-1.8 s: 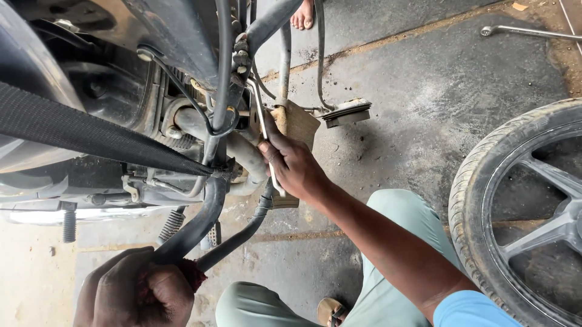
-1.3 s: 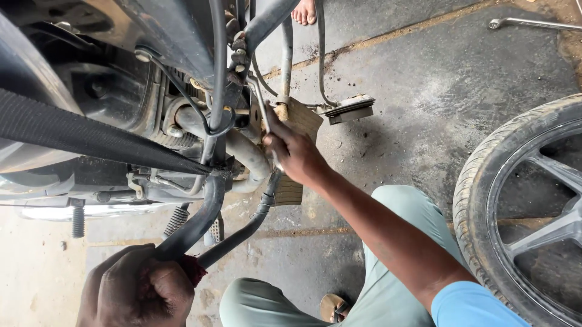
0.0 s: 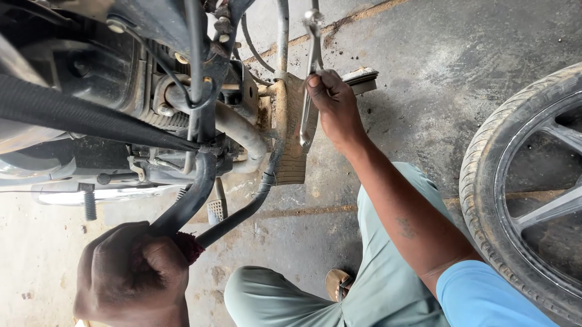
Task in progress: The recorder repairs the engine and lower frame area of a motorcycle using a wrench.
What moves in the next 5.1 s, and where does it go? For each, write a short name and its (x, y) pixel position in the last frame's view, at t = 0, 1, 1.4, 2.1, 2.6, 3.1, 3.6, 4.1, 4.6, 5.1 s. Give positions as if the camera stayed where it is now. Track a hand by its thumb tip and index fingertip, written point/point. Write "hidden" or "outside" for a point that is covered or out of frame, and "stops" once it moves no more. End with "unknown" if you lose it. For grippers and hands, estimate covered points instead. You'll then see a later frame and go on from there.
silver offset ring wrench: (310, 80) (248, 98) (257, 99) (255, 87) (251, 104) (254, 95) (267, 88) (219, 114) (272, 92) hidden
dark red rag: (185, 247) (186, 240) (196, 234) (188, 253) (184, 255) (187, 250) (180, 252) hidden hidden hidden
left hand: (142, 238)/(145, 235) (150, 229)/(152, 228) (165, 219)/(160, 221) (157, 237)/(155, 248) (157, 240)/(156, 249) (153, 236)/(152, 236) (153, 235)/(150, 247) (244, 194)/(244, 203) (152, 257)/(150, 251) (147, 248)/(144, 246)
right hand: (309, 81)/(302, 94) (250, 97)/(249, 54) (251, 99)/(256, 55) (258, 85)/(259, 56) (256, 115)/(252, 73) (248, 92)/(256, 65) (260, 90)/(258, 60) (203, 85)/(186, 39) (247, 64)/(232, 48) (246, 58)/(232, 45)

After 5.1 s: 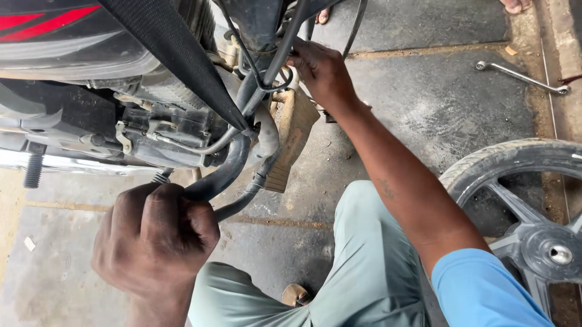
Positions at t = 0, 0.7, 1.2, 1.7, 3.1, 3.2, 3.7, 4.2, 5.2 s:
dark red rag: hidden hidden (122, 243) (125, 247) (246, 80) (243, 81) (236, 79) hidden hidden
left hand: (178, 200)/(175, 198) (191, 203)/(168, 203) (157, 207)/(157, 211) (137, 221)/(142, 220) (241, 0)/outside outside (224, 18)/outside (171, 186)/(165, 197) (169, 178)/(162, 186)
right hand: (290, 60)/(283, 45) (305, 56)/(305, 55) (295, 52)/(294, 53) (308, 45)/(309, 47) (290, 76)/(288, 70) (289, 78)/(287, 72) (291, 67)/(290, 65) (292, 60)/(288, 65) (296, 63)/(291, 63)

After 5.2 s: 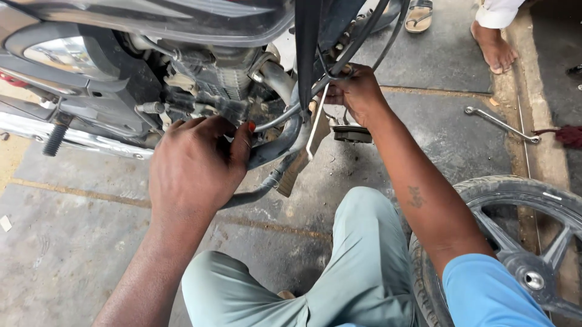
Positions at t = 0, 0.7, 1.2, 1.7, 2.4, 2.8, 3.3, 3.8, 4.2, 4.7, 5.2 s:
silver offset ring wrench: (319, 113) (320, 114) (330, 79) (316, 97) (324, 94) (322, 86) (316, 94) (324, 70) (323, 85) (330, 82) (337, 79)
dark red rag: hidden hidden hidden (244, 164) (246, 158) (243, 164) (234, 164) (236, 161) (239, 157) stops
left hand: (244, 130)/(231, 139) (245, 126)/(231, 133) (245, 120)/(231, 125) (251, 114)/(235, 127) (251, 106)/(234, 112) (251, 110)/(233, 113) (241, 115)/(226, 115) (244, 113)/(224, 112) (244, 107)/(227, 107) (250, 100)/(233, 103) (251, 102)/(233, 109)
right hand: (329, 78)/(325, 77) (330, 76)/(325, 77) (344, 62)/(337, 53) (326, 64)/(318, 58) (327, 65)/(319, 62) (323, 66)/(318, 62) (322, 64)/(313, 63) (324, 58)/(322, 56) (323, 66)/(319, 65) (330, 47)/(331, 38) (329, 59)/(325, 57)

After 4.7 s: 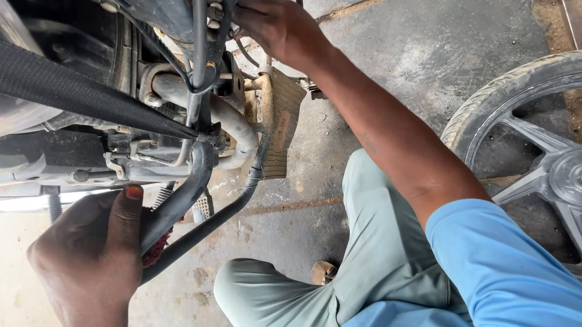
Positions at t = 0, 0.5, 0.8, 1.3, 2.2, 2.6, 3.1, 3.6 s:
silver offset ring wrench: (261, 71) (268, 63) (258, 45) (258, 43) (258, 38) (254, 93) (260, 100) (265, 106)
dark red rag: (156, 248) (159, 251) (157, 256) (156, 253) (156, 255) (157, 253) (156, 253) (160, 260)
left hand: (130, 190)/(121, 194) (135, 190)/(127, 199) (133, 194)/(126, 205) (133, 195)/(126, 202) (132, 193)/(126, 204) (135, 194)/(127, 198) (135, 192)/(128, 200) (139, 194)/(133, 207)
right hand: (238, 28)/(232, 17) (245, 43)/(239, 44) (248, 45)/(243, 40) (234, 43)/(229, 26) (254, 40)/(244, 26) (239, 45)/(236, 51) (247, 38)/(237, 21) (245, 45)/(240, 51)

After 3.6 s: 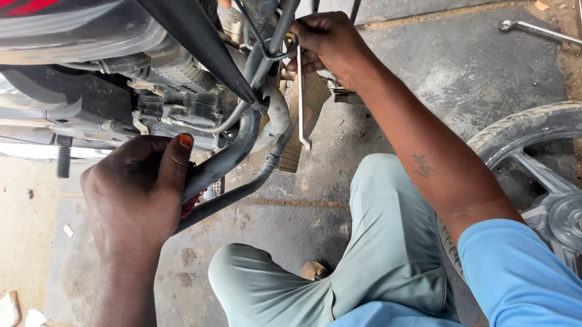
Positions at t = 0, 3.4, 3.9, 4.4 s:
silver offset ring wrench: (300, 89) (300, 81) (293, 73) hidden
dark red rag: (190, 205) (194, 194) (195, 188) (193, 187)
left hand: (184, 137)/(172, 151) (188, 130)/(180, 144) (186, 125)/(174, 137) (184, 123)/(171, 136)
right hand: (295, 27)/(287, 32) (299, 32)/(300, 36) (293, 32)/(292, 38) unknown

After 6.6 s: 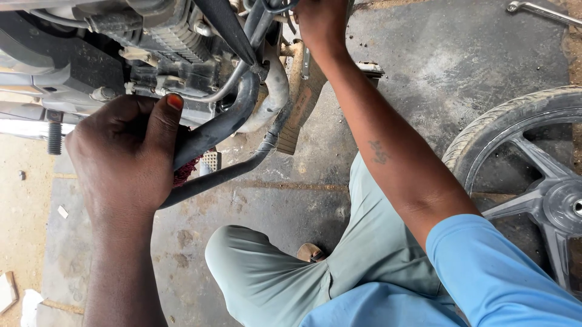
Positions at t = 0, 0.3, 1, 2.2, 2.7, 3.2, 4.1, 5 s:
silver offset ring wrench: (308, 36) (317, 53) (310, 45) (311, 46) (307, 52) (346, 97) (396, 153) (396, 153)
dark red rag: (186, 170) (189, 170) (188, 170) (189, 166) (192, 165) (191, 164) (201, 132) (194, 127)
left hand: (172, 99)/(163, 114) (177, 98)/(168, 112) (180, 97)/(169, 113) (181, 90)/(167, 106) (182, 90)/(170, 105) (183, 87)/(170, 103) (193, 68)/(181, 88) (177, 56)/(164, 83)
right hand: outside/(299, 5) outside/(306, 1) outside/(299, 5) (306, 10)/(301, 16) (304, 6)/(302, 20) unknown

